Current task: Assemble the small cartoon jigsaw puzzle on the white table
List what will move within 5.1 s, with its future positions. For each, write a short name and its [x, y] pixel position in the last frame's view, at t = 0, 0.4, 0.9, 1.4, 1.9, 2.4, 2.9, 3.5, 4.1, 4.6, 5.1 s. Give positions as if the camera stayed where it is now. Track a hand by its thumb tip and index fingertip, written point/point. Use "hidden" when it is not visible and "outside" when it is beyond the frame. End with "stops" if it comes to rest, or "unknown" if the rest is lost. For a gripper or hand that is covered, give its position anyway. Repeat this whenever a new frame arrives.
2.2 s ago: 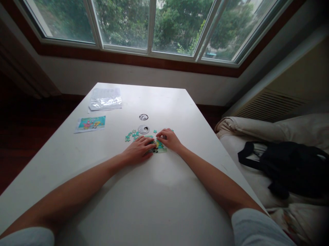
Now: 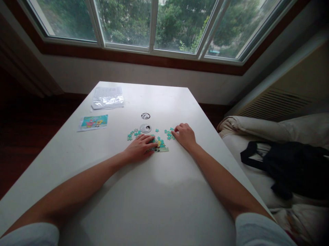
small teal jigsaw piece: hidden hidden hidden hidden hidden hidden hidden [172, 136] [168, 134] [165, 134] [138, 147]
left hand: [153, 151]/[159, 146] [152, 150]/[158, 144] [152, 150]/[158, 144] [152, 150]/[158, 144] [153, 150]/[158, 144] [152, 150]/[158, 144] [152, 150]/[158, 144] [152, 150]/[158, 144] [151, 147]/[156, 141] [127, 125]/[129, 126] [128, 126]/[130, 127]
right hand: [172, 131]/[175, 133] [172, 132]/[173, 133] [172, 131]/[170, 129] [174, 129]/[173, 129] [174, 130]/[173, 129] [174, 136]/[172, 135] [172, 137]/[169, 136] [174, 139]/[171, 137] [170, 136]/[168, 134] [166, 136]/[165, 135] [142, 146]/[141, 149]

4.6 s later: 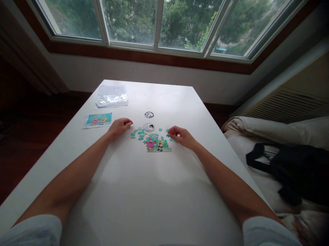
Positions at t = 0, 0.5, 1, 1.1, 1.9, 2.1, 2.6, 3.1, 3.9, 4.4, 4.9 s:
small teal jigsaw piece: [169, 133] [142, 145] [138, 145] stops
small teal jigsaw piece: hidden hidden hidden hidden [134, 136] [134, 135] [135, 134] [134, 135] [134, 135] [139, 132] [154, 134]
left hand: [131, 124]/[133, 124] [132, 125]/[133, 126] [132, 128]/[133, 128] [132, 130]/[133, 130] [134, 139]/[137, 138] [135, 138]/[137, 138] [135, 138]/[139, 136] [135, 139]/[138, 137] [136, 139]/[138, 137] [141, 134]/[140, 133] [154, 135]/[151, 135]
right hand: [169, 136]/[168, 134] [145, 145]/[144, 147] [141, 144]/[138, 144] [142, 144]/[139, 144] [167, 131]/[164, 131] [167, 131]/[164, 131] [167, 132]/[164, 131] [167, 132]/[164, 132] [167, 132]/[164, 132] [164, 132]/[162, 132] [157, 135]/[158, 136]

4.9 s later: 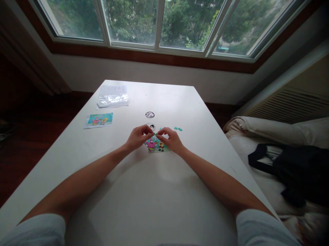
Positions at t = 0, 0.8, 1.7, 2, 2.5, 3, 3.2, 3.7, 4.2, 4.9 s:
small teal jigsaw piece: hidden hidden hidden hidden hidden hidden hidden [140, 130] [144, 133] [146, 143]
left hand: [155, 135]/[152, 135] [156, 152]/[162, 145] [156, 151]/[162, 146] [157, 150]/[162, 146] [154, 142]/[157, 140] [141, 129]/[142, 128] [141, 129]/[141, 128] [140, 131]/[141, 129] [145, 134]/[144, 132] [146, 149]/[148, 147]

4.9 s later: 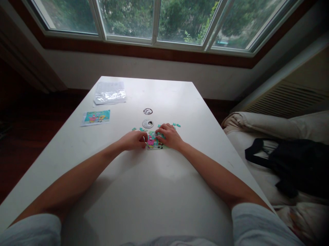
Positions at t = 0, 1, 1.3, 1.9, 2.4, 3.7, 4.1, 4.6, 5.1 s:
small teal jigsaw piece: [144, 139] [146, 145] [147, 146] [146, 148] [146, 148] hidden hidden hidden hidden
left hand: [145, 145]/[146, 143] [145, 147]/[144, 146] [147, 147]/[144, 146] [146, 140]/[143, 141] [133, 127]/[134, 127] [140, 138]/[144, 138] stops

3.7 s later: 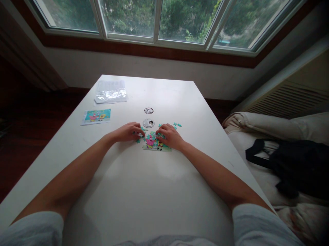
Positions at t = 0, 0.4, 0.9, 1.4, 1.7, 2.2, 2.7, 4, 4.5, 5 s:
small teal jigsaw piece: hidden hidden hidden hidden [141, 135] [142, 135] [143, 136] [146, 138] stops
left hand: [140, 137]/[145, 137] [140, 137]/[143, 136] [141, 138]/[143, 136] [140, 138]/[145, 138] [141, 137]/[145, 137] [141, 136]/[144, 136] [141, 138]/[143, 137] [148, 140]/[145, 138] [146, 140]/[147, 139] [145, 138]/[149, 138]

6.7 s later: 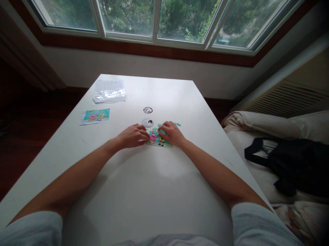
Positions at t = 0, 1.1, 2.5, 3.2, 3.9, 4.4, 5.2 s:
left hand: [146, 142]/[150, 143] [146, 132]/[148, 133] [148, 139]/[151, 140] [152, 135]/[153, 134] [149, 137]/[152, 135] [154, 140]/[153, 138] [149, 133]/[149, 135]
right hand: [159, 134]/[158, 131] [162, 127]/[161, 125] [164, 126]/[164, 123] [156, 136]/[159, 134] [167, 128]/[165, 127] [161, 132]/[160, 133] [161, 132]/[160, 133]

